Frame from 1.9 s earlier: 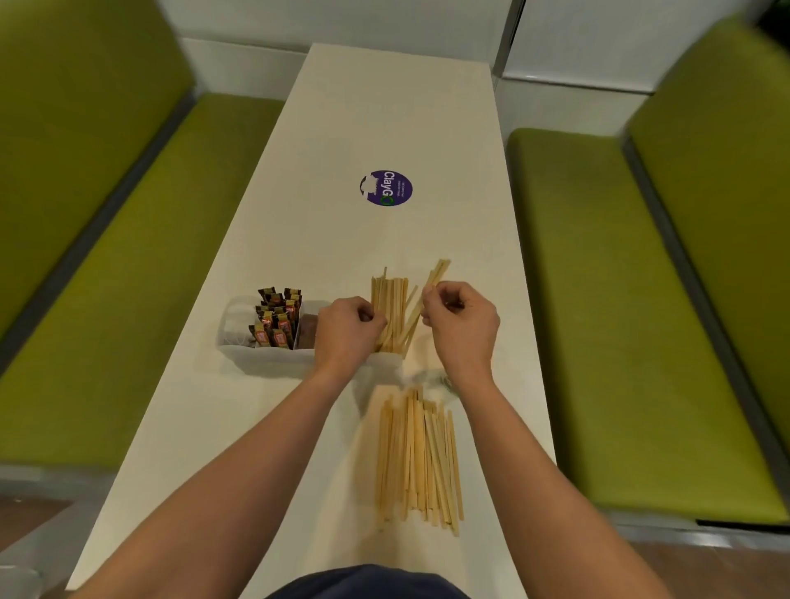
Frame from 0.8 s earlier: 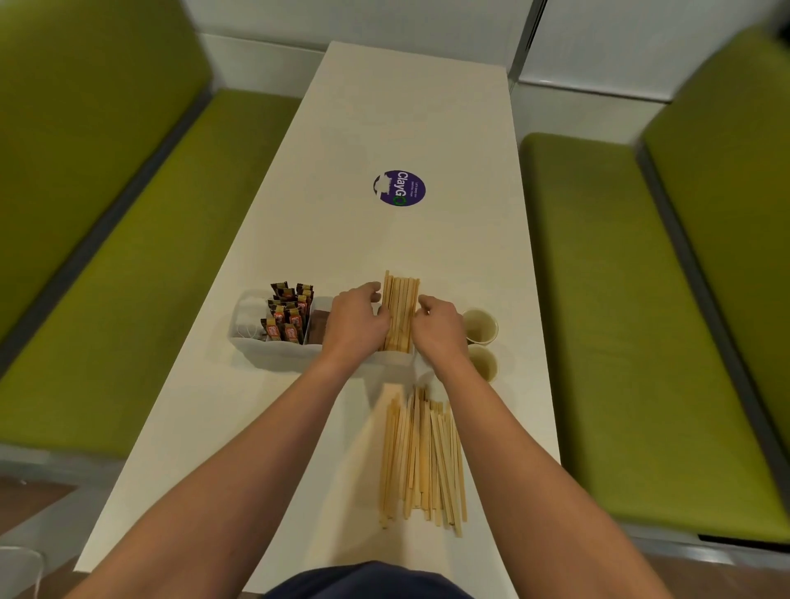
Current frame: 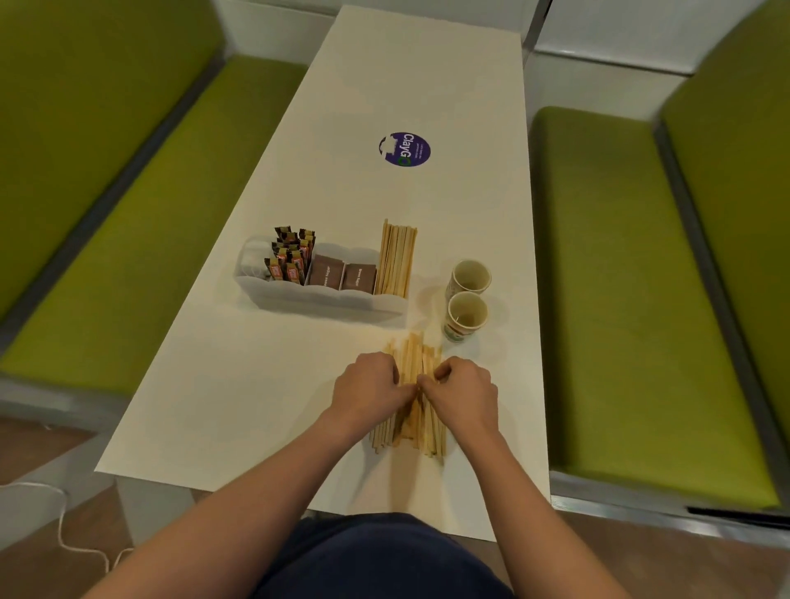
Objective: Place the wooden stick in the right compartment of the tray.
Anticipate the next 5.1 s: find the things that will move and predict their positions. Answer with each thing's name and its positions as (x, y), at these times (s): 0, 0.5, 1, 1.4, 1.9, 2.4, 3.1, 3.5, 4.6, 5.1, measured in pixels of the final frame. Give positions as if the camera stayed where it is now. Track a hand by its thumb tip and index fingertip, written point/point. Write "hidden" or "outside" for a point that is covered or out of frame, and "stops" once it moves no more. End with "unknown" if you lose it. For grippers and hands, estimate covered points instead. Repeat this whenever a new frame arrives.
small bunch of wooden stir sticks: (390, 395) (388, 386) (377, 210) (386, 244) (386, 257) hidden hidden hidden hidden hidden
small bunch of wooden stir sticks: (428, 398) (428, 394) (417, 335) (427, 250) (403, 258) hidden hidden hidden hidden hidden
small bunch of wooden stir sticks: hidden hidden hidden hidden hidden hidden (389, 393) (380, 387) (385, 257) (387, 258)
small bunch of wooden stir sticks: hidden hidden hidden hidden hidden hidden (425, 396) (425, 387) (420, 225) (404, 261)
left hand: (415, 386)/(395, 389) (397, 378)/(388, 390) (378, 230)/(377, 234) (388, 259)/(383, 264) (386, 270)/(380, 262) (379, 303)/(375, 295) (393, 390)/(383, 393) (389, 384)/(384, 385) (381, 264)/(381, 258) (388, 262)/(381, 253)
right hand: (425, 377)/(436, 382) (427, 369)/(424, 372) (425, 314)/(422, 313) (437, 231)/(436, 229) (408, 245)/(402, 263) (415, 293)/(411, 295) (418, 376)/(429, 390) (420, 363)/(418, 370) (426, 212)/(423, 216) (406, 252)/(403, 265)

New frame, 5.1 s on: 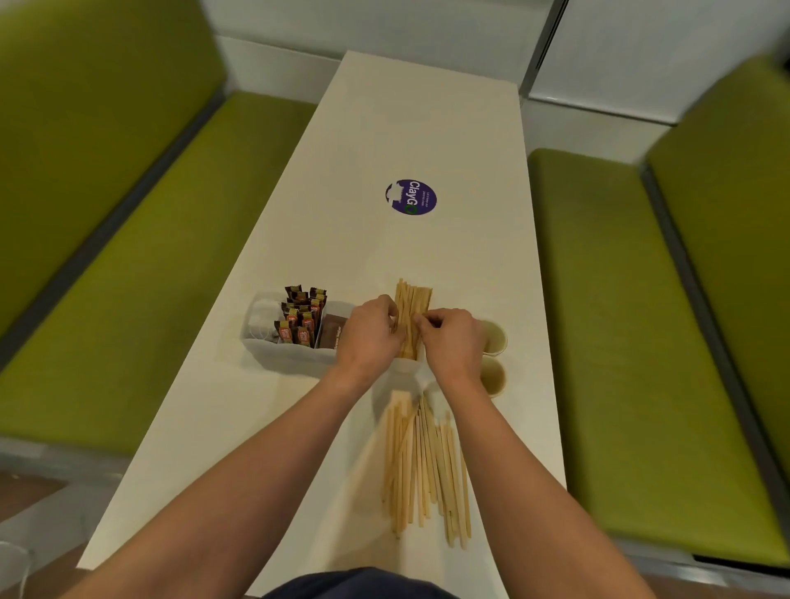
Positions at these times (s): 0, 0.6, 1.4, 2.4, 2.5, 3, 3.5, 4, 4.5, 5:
small bunch of wooden stir sticks: hidden hidden (400, 459) (402, 310) (402, 294) (397, 320) (391, 317) hidden hidden hidden
small bunch of wooden stir sticks: hidden hidden (437, 457) (465, 322) (461, 312) (442, 308) (419, 323) hidden hidden hidden
left hand: (402, 324)/(395, 314) (387, 399)/(381, 395) (401, 464)/(394, 466) (409, 306)/(407, 302) (408, 293)/(405, 290) (401, 327)/(393, 319) (376, 315)/(363, 303) (402, 307)/(399, 290) (386, 312)/(385, 301) (391, 384)/(388, 369)
right hand: (421, 314)/(418, 327) (448, 410)/(446, 413) (431, 448)/(439, 460) (462, 324)/(460, 327) (458, 315)/(458, 317) (443, 311)/(442, 315) (426, 328)/(416, 336) (438, 307)/(421, 311) (436, 321)/(422, 334) (452, 420)/(452, 411)

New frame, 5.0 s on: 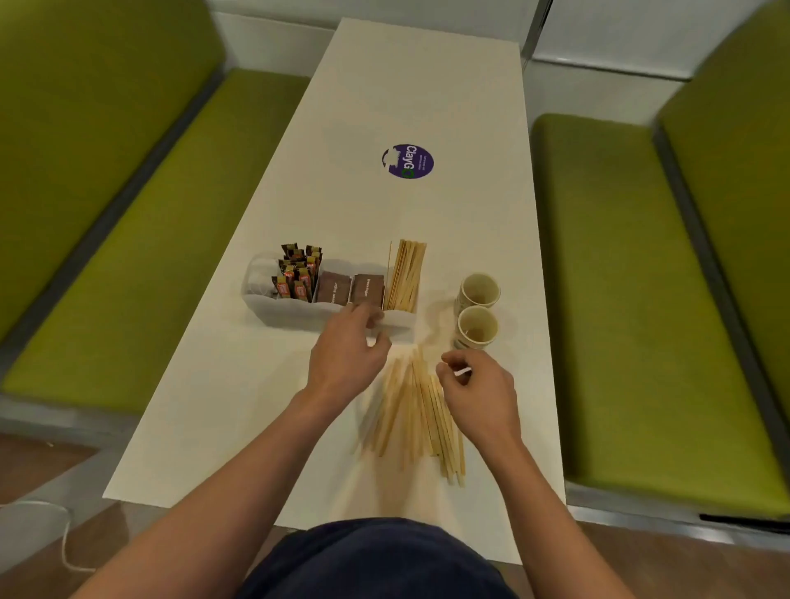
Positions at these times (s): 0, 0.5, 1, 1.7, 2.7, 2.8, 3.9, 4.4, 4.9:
small bunch of wooden stir sticks: (388, 408) (390, 403) (374, 403) (396, 244) (395, 270) (395, 270) hidden hidden hidden
small bunch of wooden stir sticks: hidden (430, 408) (441, 401) (444, 350) (416, 266) (415, 268) hidden hidden hidden
wooden stir stick: hidden hidden hidden hidden hidden hidden (428, 289) (433, 264) (429, 254)
left hand: (384, 331)/(381, 318) (390, 399)/(380, 389) (365, 399)/(373, 395) (399, 237)/(399, 227) (396, 279)/(388, 265) (392, 278)/(388, 268) (384, 282)/(390, 267) (404, 295)/(385, 248) (393, 295)/(383, 256)
right hand: (443, 364)/(444, 356) (432, 396)/(439, 400) (437, 386)/(438, 389) (443, 346)/(445, 347) (417, 264)/(415, 266) (415, 266)/(413, 269) (442, 295)/(437, 296) (440, 254)/(434, 258) (432, 249)/(429, 251)

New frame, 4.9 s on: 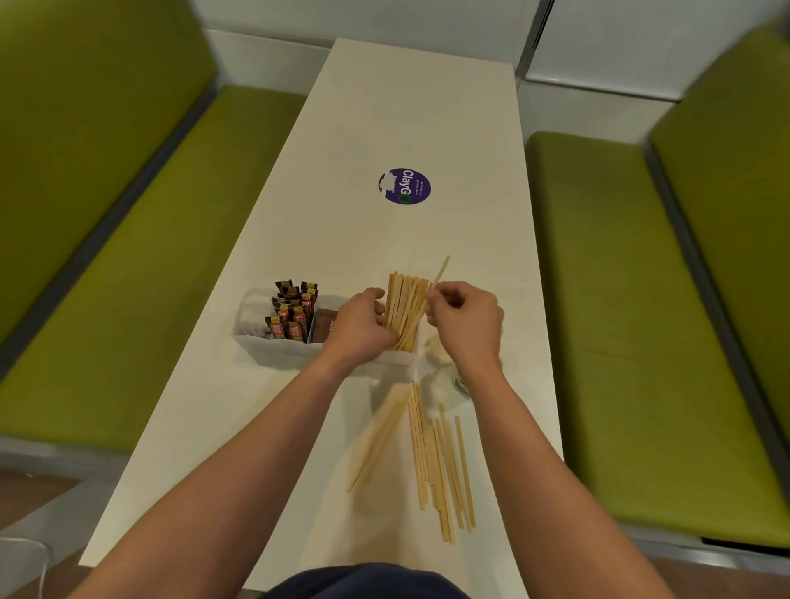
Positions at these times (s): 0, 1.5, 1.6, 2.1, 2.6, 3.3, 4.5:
small bunch of wooden stir sticks: hidden hidden hidden hidden (402, 443) (380, 429) (391, 313)
small bunch of wooden stir sticks: hidden hidden hidden (457, 474) (459, 467) (459, 454) (421, 293)
left hand: (393, 335)/(382, 292) (389, 298)/(375, 280) (385, 297)/(371, 273) (375, 398)/(367, 378) (401, 443)/(392, 434) (371, 438)/(380, 431) (387, 314)/(387, 304)
right hand: (433, 290)/(430, 292) (422, 304)/(408, 312) (423, 311)/(423, 308) (448, 430)/(450, 418) (456, 449)/(457, 452) (451, 438)/(454, 442) (433, 282)/(434, 281)

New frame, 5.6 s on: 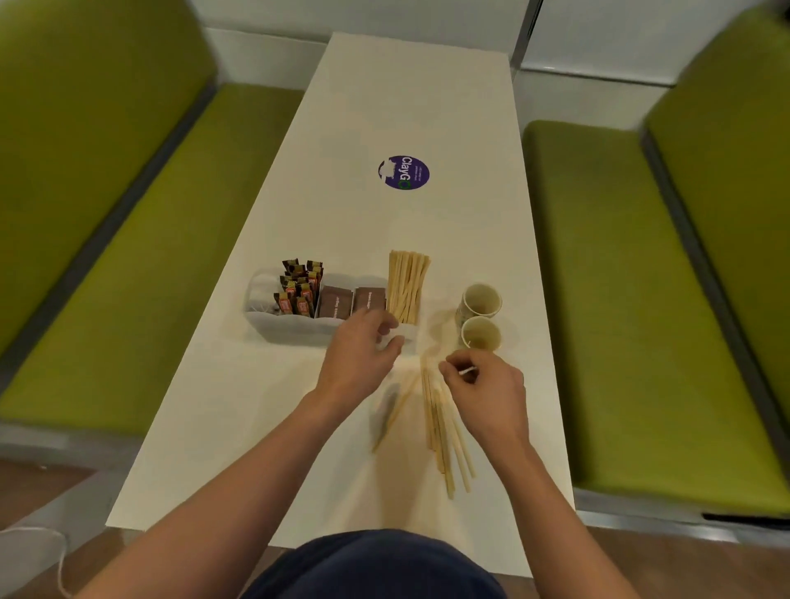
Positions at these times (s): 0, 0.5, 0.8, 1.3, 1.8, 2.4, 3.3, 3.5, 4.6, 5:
small bunch of wooden stir sticks: (396, 411) (406, 413) (411, 400) (400, 400) (389, 347) (397, 263) hidden hidden hidden hidden
small bunch of wooden stir sticks: (458, 436) (454, 436) (466, 430) (467, 424) (464, 420) (443, 306) hidden hidden hidden hidden
small bunch of wooden stir sticks: hidden hidden (429, 433) (429, 433) (429, 433) (429, 433) (429, 433) (429, 433) (429, 433) (414, 423)
small bunch of wooden stir sticks: hidden hidden (446, 446) (446, 446) (446, 446) (446, 446) (446, 446) (446, 446) (446, 446) (462, 434)
left hand: (401, 336)/(396, 325) (430, 417)/(401, 410) (398, 415)/(399, 407) (386, 414)/(388, 400) (380, 359)/(395, 350) (398, 274)/(401, 268) (383, 278)/(371, 248) (392, 277)/(384, 257) (418, 414)/(407, 398) (408, 429)/(408, 410)
right hand: (446, 362)/(446, 361) (455, 418)/(459, 420) (466, 424)/(465, 432) (458, 423)/(466, 420) (455, 416)/(462, 416) (446, 302)/(448, 300) (428, 278)/(441, 262) (433, 277)/(420, 271) (433, 428)/(446, 413) (464, 434)/(462, 446)

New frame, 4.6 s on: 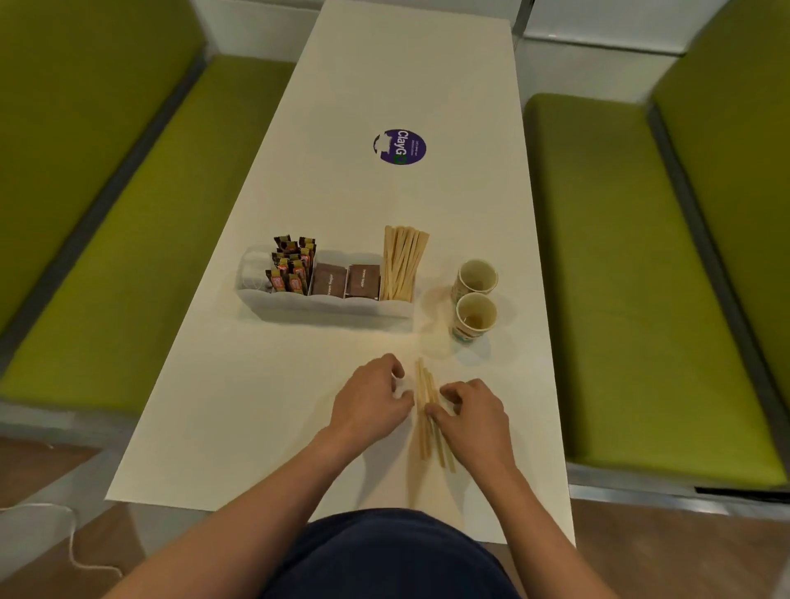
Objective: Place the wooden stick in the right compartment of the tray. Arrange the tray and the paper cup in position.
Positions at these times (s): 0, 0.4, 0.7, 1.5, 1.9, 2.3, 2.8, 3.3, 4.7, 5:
translucent plastic compartment tray: (326, 296) (326, 296) (326, 296) (326, 296) (326, 296) (326, 296) (326, 296) (326, 296) (316, 188) (315, 184)
small bunch of wooden stir sticks: (422, 410) (408, 399) (388, 392) (395, 254) (383, 263) (383, 259) hidden hidden hidden hidden
small bunch of wooden stir sticks: (439, 421) (456, 410) (462, 407) (459, 274) (415, 249) (409, 265) hidden hidden hidden hidden
left hand: (413, 390)/(401, 375) (403, 405)/(402, 387) (374, 393)/(387, 391) (397, 260)/(395, 250) (390, 272)/(390, 256) (384, 265)/(380, 252) (387, 263)/(380, 250) (341, 262)/(332, 210) (271, 186)/(254, 167) (267, 189)/(229, 162)
right hand: (428, 403)/(440, 389) (458, 409)/(456, 421) (457, 411)/(462, 405) (464, 270)/(468, 269) (422, 241)/(423, 240) (415, 260)/(414, 259) (418, 261)/(400, 253) (409, 268)/(426, 255) (371, 195)/(390, 172) (367, 202)/(406, 175)

